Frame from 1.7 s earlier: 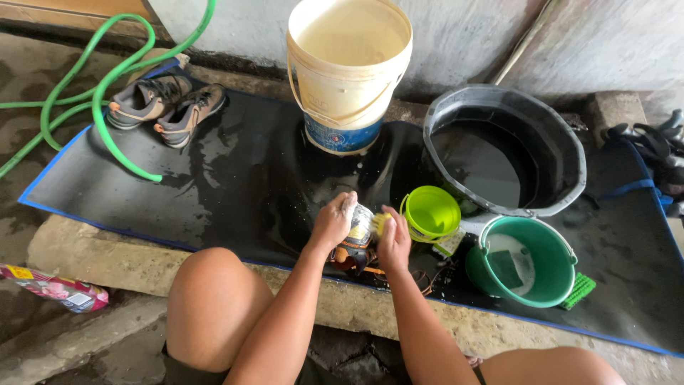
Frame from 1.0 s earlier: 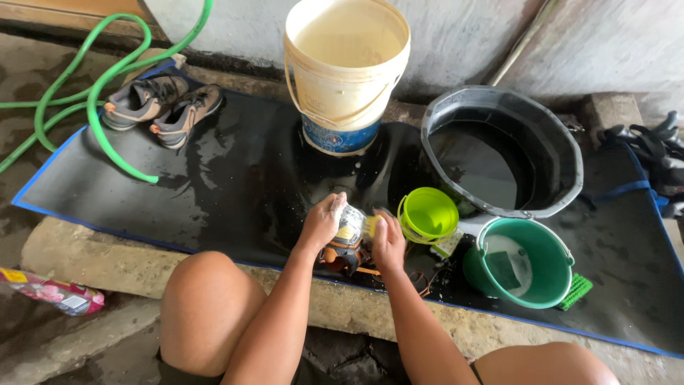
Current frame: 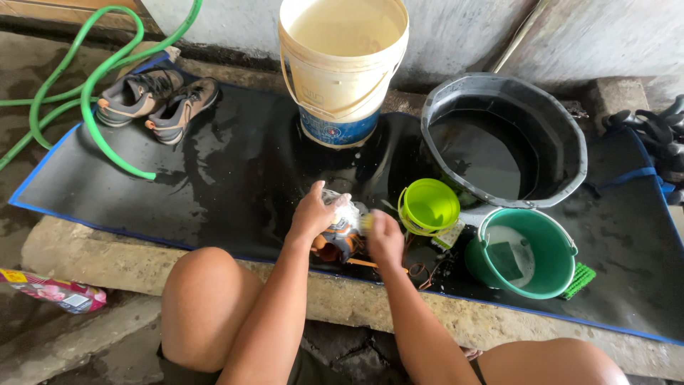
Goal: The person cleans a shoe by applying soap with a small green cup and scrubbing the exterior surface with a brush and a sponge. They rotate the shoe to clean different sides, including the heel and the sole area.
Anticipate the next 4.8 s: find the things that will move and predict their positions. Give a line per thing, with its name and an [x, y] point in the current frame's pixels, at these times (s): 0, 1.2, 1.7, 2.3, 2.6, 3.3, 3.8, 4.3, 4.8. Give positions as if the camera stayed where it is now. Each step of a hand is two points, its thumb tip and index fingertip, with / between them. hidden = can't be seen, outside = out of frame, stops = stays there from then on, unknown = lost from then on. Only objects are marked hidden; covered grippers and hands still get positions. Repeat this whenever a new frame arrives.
black and orange shoe: [339, 227] [340, 232] [355, 237] [360, 242] [357, 249] [363, 253] [363, 231] [358, 230] [349, 232]
yellow scrub brush: [368, 221] [387, 238] [422, 246] [391, 241] [391, 233] [382, 210] [393, 212] [377, 199] [370, 197]
left hand: [347, 197]/[323, 184] [343, 209]/[319, 195] [329, 204]/[319, 205] [348, 217]/[338, 217] [387, 246]/[387, 207] [381, 224]/[391, 195] [372, 221]/[372, 190] [350, 183]/[356, 195] [354, 189]/[356, 195]
right hand: [374, 217]/[378, 214] [397, 232]/[388, 245] [453, 220]/[415, 222] [374, 235]/[401, 217] [377, 218]/[394, 211] [361, 217]/[405, 181] [392, 220]/[396, 198] [372, 212]/[379, 192] [360, 209]/[366, 188]

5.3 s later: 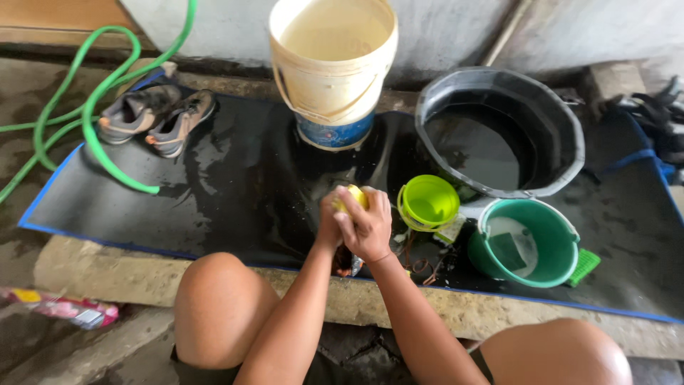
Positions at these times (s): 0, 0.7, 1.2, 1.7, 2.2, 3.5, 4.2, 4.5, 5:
black and orange shoe: [346, 246] [347, 234] [344, 236] [341, 244] [348, 235] [367, 229] [375, 234] [366, 217] [366, 217]
yellow scrub brush: [352, 198] [370, 208] [364, 212] [353, 203] [374, 218] [382, 187] [388, 188] [382, 217] [390, 192]
left hand: [351, 197]/[357, 205] [352, 192]/[353, 205] [351, 195]/[351, 204] [353, 202]/[348, 209] [352, 195]/[350, 203] [378, 197]/[368, 200] [377, 198]/[392, 198] [367, 196]/[371, 194] [374, 191]/[377, 201]
right hand: [337, 215]/[339, 191] [367, 219]/[364, 200] [355, 224]/[355, 207] [345, 215]/[345, 196] [378, 222]/[377, 207] [383, 187]/[390, 169] [387, 193]/[384, 186] [365, 223]/[383, 204] [383, 199]/[396, 179]

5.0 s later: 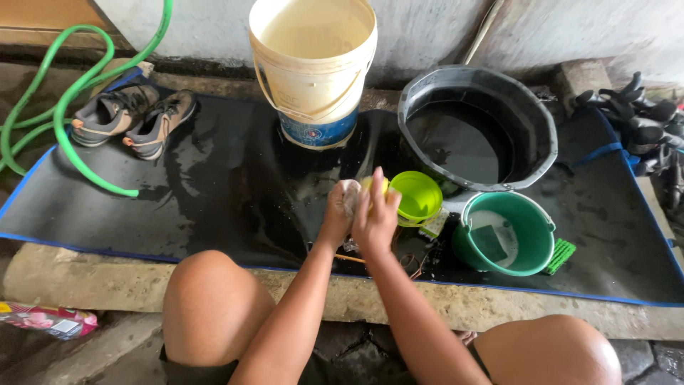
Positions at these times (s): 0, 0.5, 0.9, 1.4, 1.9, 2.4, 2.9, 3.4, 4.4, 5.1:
black and orange shoe: [351, 212] [348, 211] [345, 211] [348, 212] [332, 203] [333, 208] [338, 211] [329, 207] stops
yellow scrub brush: [373, 186] [369, 184] [363, 208] [366, 218] [346, 187] [351, 210] [359, 228] [341, 208] [355, 223] [348, 217]
left hand: [357, 185]/[361, 196] [347, 182]/[346, 180] [339, 182]/[340, 177] [336, 179]/[336, 185] [336, 194]/[323, 189] [325, 187]/[315, 190] [332, 190]/[322, 190] [320, 186]/[310, 187] [320, 190]/[309, 193] [312, 184]/[306, 188]
right hand: [366, 194]/[378, 173] [359, 188]/[367, 171] [354, 219]/[363, 199] [350, 228]/[359, 211] [338, 199]/[349, 176] [345, 219]/[359, 200] [356, 232]/[364, 219] [340, 220]/[348, 198] [346, 226]/[355, 212] [341, 224]/[354, 208]

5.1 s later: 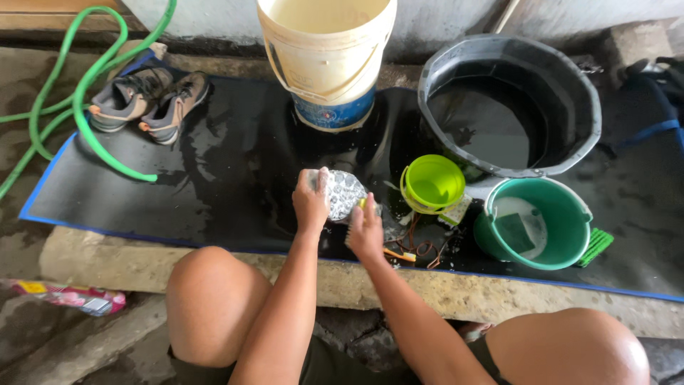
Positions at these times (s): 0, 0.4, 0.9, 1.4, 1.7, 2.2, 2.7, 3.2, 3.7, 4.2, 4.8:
black and orange shoe: [341, 196] [332, 200] [333, 205] [330, 209] [328, 209] [327, 208] [327, 212] [332, 215] [336, 214] [348, 210] [359, 190]
yellow scrub brush: [362, 203] [363, 205] [359, 192] [355, 201] [339, 199] [332, 199] [352, 207] [373, 221] [377, 214] [385, 218] [396, 234]
left hand: [324, 169]/[318, 173] [305, 176]/[308, 180] [318, 178]/[318, 180] [317, 187]/[312, 184] [326, 186]/[317, 184] [325, 185]/[317, 185] [312, 186]/[307, 186] [306, 189]/[300, 189] [300, 179]/[301, 192] [337, 185]/[317, 200] [353, 172]/[342, 159]
right hand: [355, 211]/[369, 193] [362, 213]/[372, 194] [356, 196]/[365, 183] [355, 210]/[363, 190] [333, 215]/[335, 192] [327, 215]/[322, 195] [349, 223]/[347, 204] [375, 231]/[375, 209] [369, 224]/[368, 214] [382, 232]/[381, 220] [430, 200]/[442, 202]

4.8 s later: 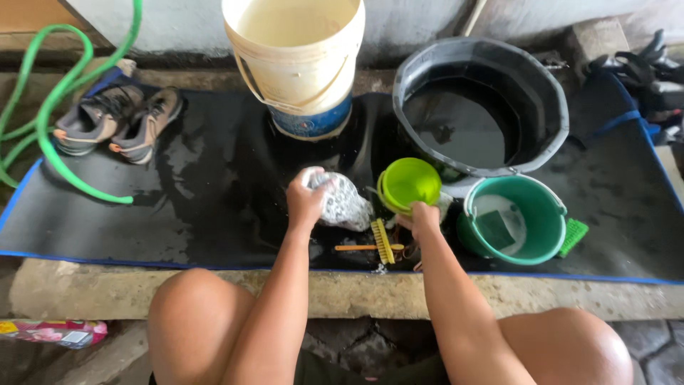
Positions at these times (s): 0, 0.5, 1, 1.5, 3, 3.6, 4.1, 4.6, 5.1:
black and orange shoe: [341, 201] [356, 184] [362, 174] [350, 186] [296, 221] [319, 187] [318, 188] [314, 180] [308, 207]
small lime green bucket cup: [410, 185] [456, 114] [445, 145] [399, 107] [365, 175] [399, 186] stops
green brush with white bristles: [441, 206] [441, 206] [441, 206] [441, 206] [441, 206] [441, 206] [441, 206] [440, 202] [428, 217]
left hand: [333, 183]/[322, 170] [354, 149]/[345, 142] [364, 146]/[357, 137] [356, 162]/[349, 140] [311, 218]/[305, 191] [330, 206]/[296, 181] [332, 186]/[285, 184] [316, 183]/[277, 191] [291, 213]/[262, 209]
right hand: [412, 204]/[424, 205] [471, 131]/[495, 113] [455, 151]/[459, 142] [431, 116]/[439, 92] [384, 186]/[386, 161] [413, 199]/[424, 195] [429, 222]/[432, 224] [426, 212]/[453, 208] [427, 219]/[443, 213]

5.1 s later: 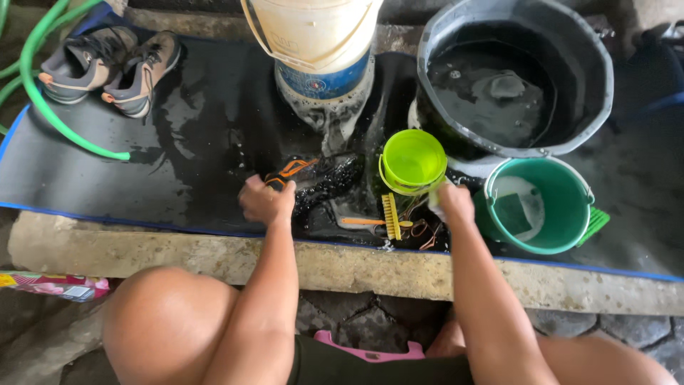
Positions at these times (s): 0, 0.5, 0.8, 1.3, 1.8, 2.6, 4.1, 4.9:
black and orange shoe: [312, 181] [334, 212] [329, 202] [333, 200] [334, 183] [358, 178] [341, 188] [328, 178]
green brush with white bristles: [438, 198] [529, 198] [513, 213] [536, 173] [349, 210] [326, 207] [348, 248] [343, 219]
left hand: [293, 186]/[263, 180] [345, 198]/[319, 193] [329, 196]/[320, 189] [342, 176]/[329, 186] [328, 180]/[333, 184] [313, 199]/[344, 201] [332, 193]/[335, 191] [337, 181]/[330, 189]
right hand: [437, 200]/[455, 195] [528, 172]/[536, 179] [491, 195]/[502, 200] [554, 164]/[559, 168] [358, 205]/[367, 171] [328, 212]/[338, 178] [351, 244]/[375, 216] [348, 204]/[372, 182]

